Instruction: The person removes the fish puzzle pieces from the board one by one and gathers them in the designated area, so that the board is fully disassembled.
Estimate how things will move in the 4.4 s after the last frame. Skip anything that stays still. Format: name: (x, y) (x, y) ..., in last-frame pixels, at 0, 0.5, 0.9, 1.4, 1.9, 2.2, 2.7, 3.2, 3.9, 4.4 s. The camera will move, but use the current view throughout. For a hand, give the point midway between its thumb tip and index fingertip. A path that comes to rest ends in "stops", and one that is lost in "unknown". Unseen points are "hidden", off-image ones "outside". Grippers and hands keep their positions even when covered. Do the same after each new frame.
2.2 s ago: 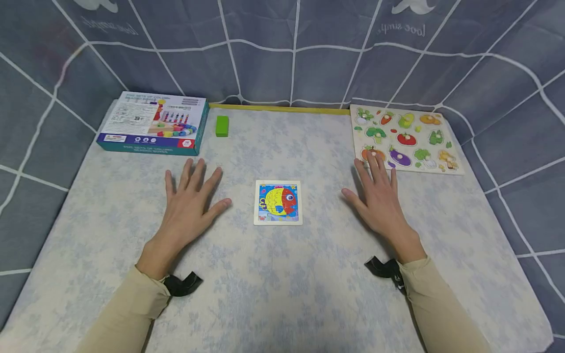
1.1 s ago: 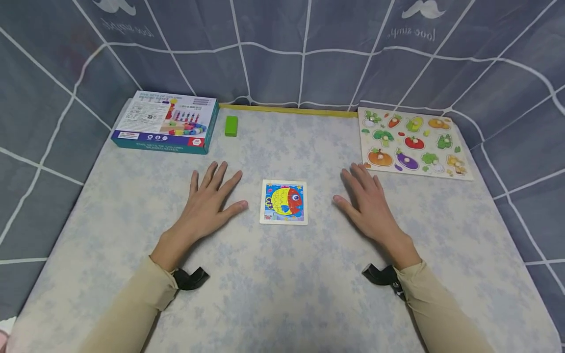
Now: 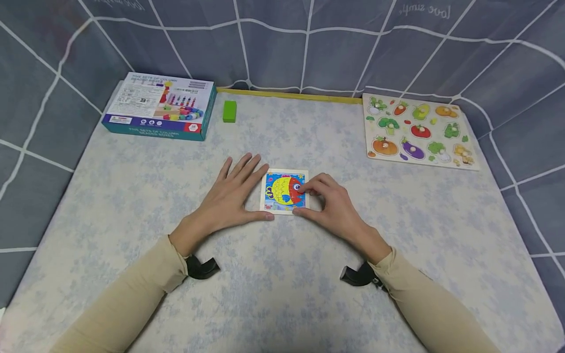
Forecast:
right hand: (293, 203) (292, 205) (293, 203) (292, 200) (283, 205) (285, 203) (285, 205) (282, 204) stops

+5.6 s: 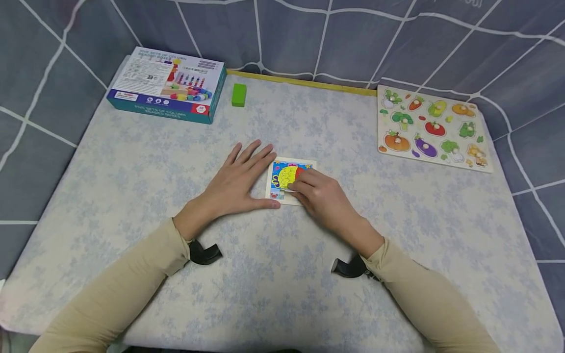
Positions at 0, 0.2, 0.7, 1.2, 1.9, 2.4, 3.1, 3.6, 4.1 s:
jigsaw piece with yellow belly and blue fin: (288, 189) (288, 190) (290, 187) (339, 184) (363, 197) (369, 199) stops
right hand: (287, 192) (289, 191) (288, 189) (335, 186) (356, 200) (363, 203) (290, 184) (287, 185) (286, 182)

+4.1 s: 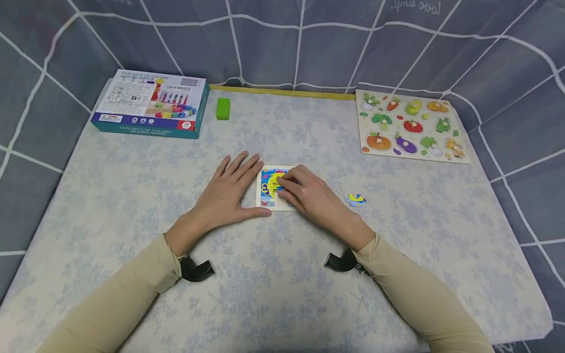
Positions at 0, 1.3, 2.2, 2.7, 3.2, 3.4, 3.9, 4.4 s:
yellow and red fish body jigsaw piece: (280, 185) (293, 168) (363, 176) (356, 184) stops
right hand: (274, 188) (293, 169) (363, 176) (352, 189) (354, 184) (355, 183) (354, 182) (352, 178)

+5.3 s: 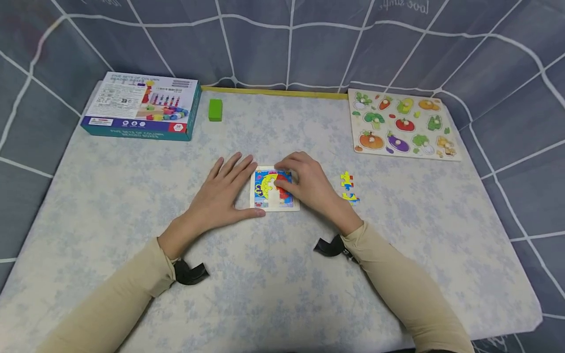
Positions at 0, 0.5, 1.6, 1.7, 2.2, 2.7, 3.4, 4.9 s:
jigsaw piece with fish back and blue edge: (274, 176) (274, 175) (329, 158) (339, 158) (346, 164) stops
right hand: (272, 176) (271, 176) (332, 155) (341, 154) (348, 165) (348, 167) (346, 166) (264, 183)

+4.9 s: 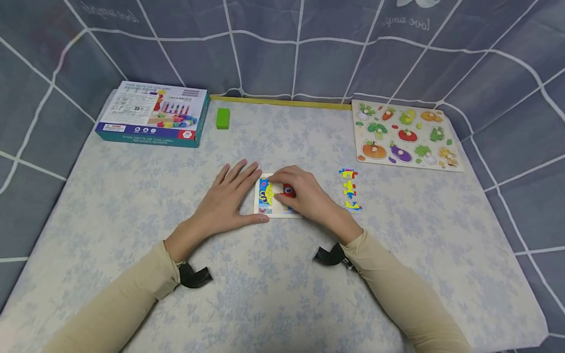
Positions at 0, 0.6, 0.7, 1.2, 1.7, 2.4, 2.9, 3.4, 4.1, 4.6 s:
yellow and black fish tail jigsaw piece: (266, 195) (266, 195) (266, 195) (265, 194) (265, 193) (264, 191) (265, 186) (265, 191) (265, 194) (304, 187)
right hand: (268, 188) (268, 190) (268, 190) (268, 192) (267, 193) (267, 189) (265, 185) (265, 190) (266, 191) (306, 186)

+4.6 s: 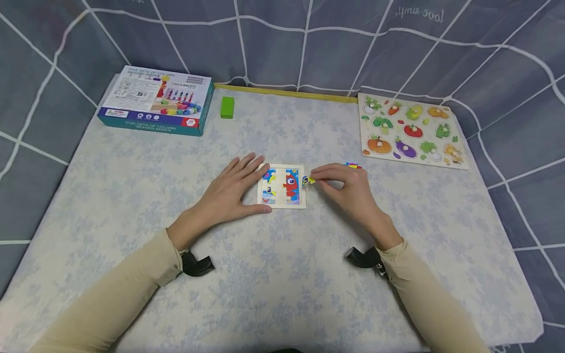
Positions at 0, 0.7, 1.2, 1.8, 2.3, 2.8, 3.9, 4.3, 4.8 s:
yellow and black fish tail jigsaw piece: (308, 180) (325, 183) (332, 180) stops
blue and pink corner jigsaw piece: (268, 198) (268, 198) (268, 198) (268, 198) (268, 198) (268, 198) (268, 198) (268, 197) (280, 193)
right hand: (310, 180) (324, 185) (333, 182) (333, 182) (323, 178) (271, 193) (266, 195) (267, 194) (281, 191)

